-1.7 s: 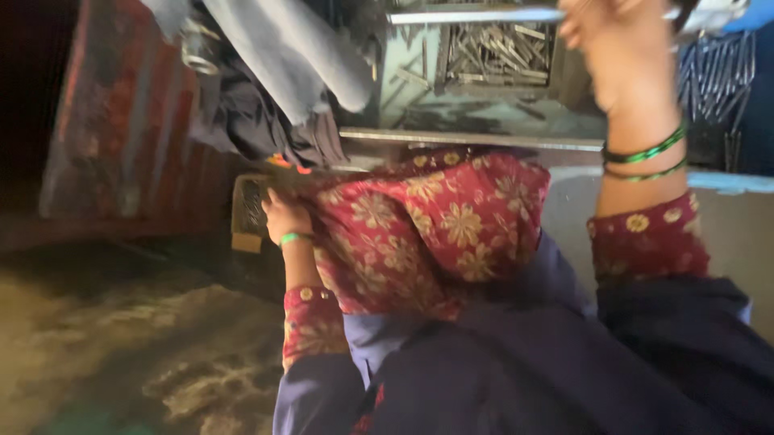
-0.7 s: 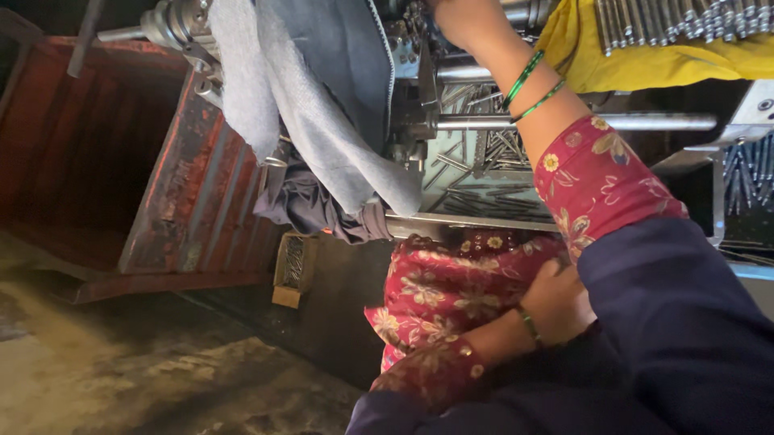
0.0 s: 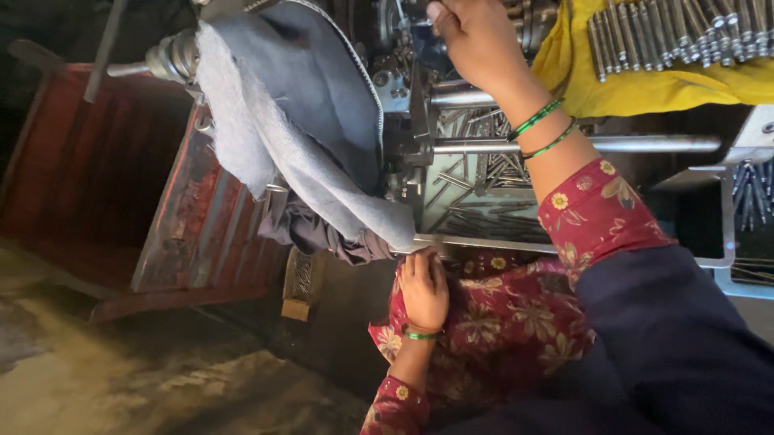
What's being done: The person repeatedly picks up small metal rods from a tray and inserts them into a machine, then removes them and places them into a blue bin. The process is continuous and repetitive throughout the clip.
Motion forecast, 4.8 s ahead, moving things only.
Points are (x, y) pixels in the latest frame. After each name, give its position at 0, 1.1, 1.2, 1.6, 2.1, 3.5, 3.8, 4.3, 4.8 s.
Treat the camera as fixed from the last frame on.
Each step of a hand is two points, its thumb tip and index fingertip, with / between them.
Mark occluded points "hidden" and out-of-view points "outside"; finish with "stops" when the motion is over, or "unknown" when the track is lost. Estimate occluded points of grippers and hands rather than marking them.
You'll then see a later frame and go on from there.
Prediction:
left hand: (437, 260)/(436, 251) (436, 257)/(438, 252) (435, 257)/(437, 252) (416, 243)/(417, 238) (406, 217)/(406, 207) (398, 210)/(383, 196) (397, 208)/(383, 198) (401, 220)/(391, 214) (402, 222)/(389, 218)
right hand: (433, 10)/(441, 20) (460, 12)/(449, 3) (455, 12)/(445, 4) (423, 38)/(421, 55) (406, 48)/(415, 61) (439, 19)/(423, 40) (475, 138)/(462, 107) (610, 212)/(610, 194) (594, 218)/(595, 205)

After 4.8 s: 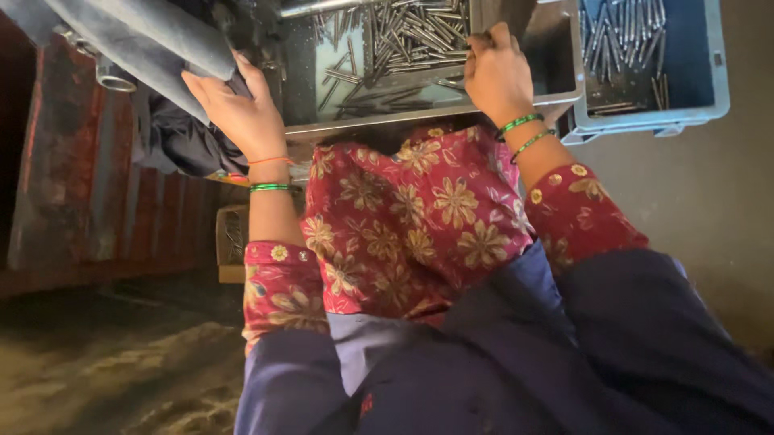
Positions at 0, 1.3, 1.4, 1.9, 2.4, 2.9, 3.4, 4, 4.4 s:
small steel rod: hidden hidden hidden hidden hidden hidden hidden outside (359, 18)
left hand: (241, 59)/(224, 55) (264, 60)/(233, 46) (264, 53)/(237, 42) (251, 38)/(218, 26) (264, 51)/(220, 46) (283, 64)/(254, 42) (257, 33)/(211, 41) (252, 36)/(212, 43) (245, 31)/(212, 40)
right hand: (472, 58)/(471, 44) (481, 44)/(486, 46) (480, 43)/(484, 44) (477, 24)/(482, 27) outside outside outside outside (354, 22)/(350, 21)

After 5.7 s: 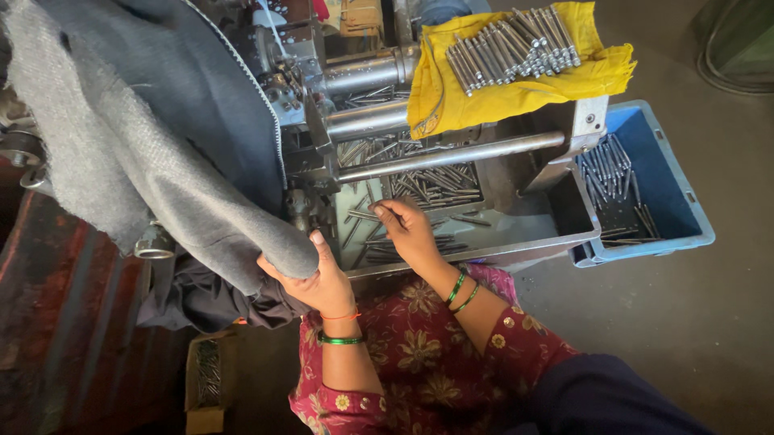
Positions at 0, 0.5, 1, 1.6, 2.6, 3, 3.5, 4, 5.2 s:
left hand: (317, 232)/(286, 236) (317, 232)/(288, 237) (315, 234)/(283, 239) (313, 239)/(276, 242) (324, 246)/(290, 258) (315, 275)/(284, 272) (328, 265)/(302, 260) (327, 257)/(276, 260) (326, 251)/(303, 255)
right hand: (377, 211)/(371, 209) (376, 210)/(371, 208) (375, 212)/(370, 210) (374, 211)/(370, 208) (342, 114)/(360, 121) unknown

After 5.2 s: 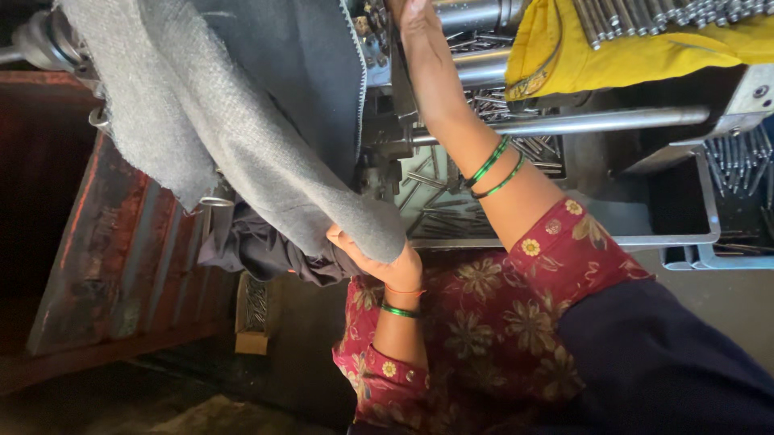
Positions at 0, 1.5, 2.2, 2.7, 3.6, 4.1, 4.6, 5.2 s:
left hand: (391, 218)/(367, 219) (393, 215)/(368, 212) (396, 213)/(367, 210) (389, 218)/(366, 210) (388, 212)/(366, 202) (389, 212)/(364, 201) (388, 211)/(366, 202) (388, 212)/(368, 206)
right hand: (416, 0)/(390, 16) (405, 30)/outside (404, 32)/outside (408, 28)/outside (417, 30)/outside (417, 33)/outside stops

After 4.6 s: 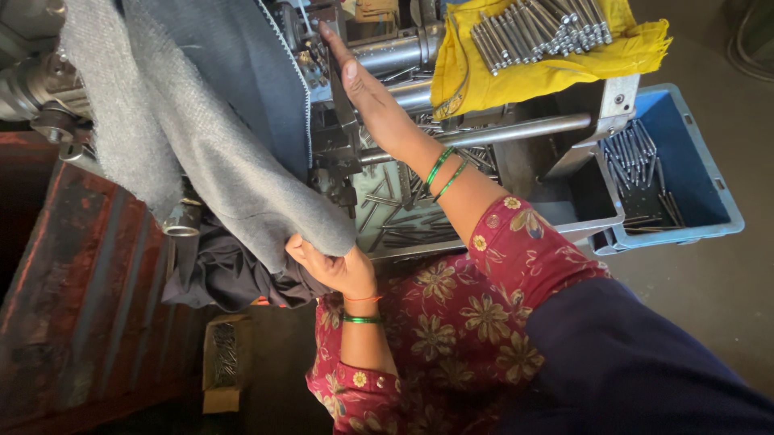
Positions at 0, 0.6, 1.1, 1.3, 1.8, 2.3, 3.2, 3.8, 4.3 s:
left hand: (344, 227)/(322, 220) (343, 227)/(325, 224) (344, 227)/(325, 225) (344, 226)/(323, 223) (343, 228)/(322, 222) (349, 230)/(328, 224) (317, 222)/(303, 230) (304, 227)/(273, 219) (313, 220)/(298, 222)
right hand: (348, 70)/(328, 28) (348, 71)/(328, 30) (350, 70)/(330, 28) (350, 69)/(331, 25) (351, 69)/(331, 25) (353, 69)/(333, 25) (629, 188)/(625, 171) (601, 196)/(613, 178) (593, 188)/(608, 178)

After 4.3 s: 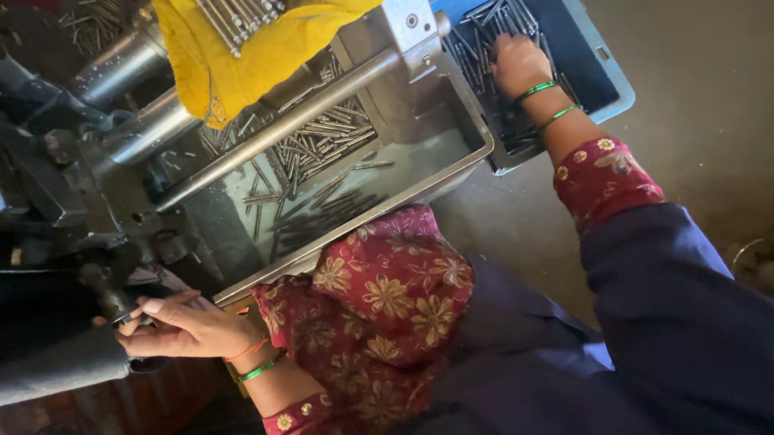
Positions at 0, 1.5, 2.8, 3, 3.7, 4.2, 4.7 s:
bunch of steel rods: hidden (505, 67) (482, 86) (481, 83) (485, 100) outside (188, 5)
left hand: (143, 306)/(136, 310) (167, 292)/(118, 317) (172, 284)/(157, 295) (181, 282)/(161, 287) (172, 289)/(148, 295) (195, 287)/(164, 292) (203, 290)/(165, 295)
right hand: (491, 68)/(502, 50) (498, 71)/(503, 59) (476, 97)/(485, 83) (475, 94)/(484, 78) (489, 91)/(479, 89) outside (217, 42)/(199, 21)

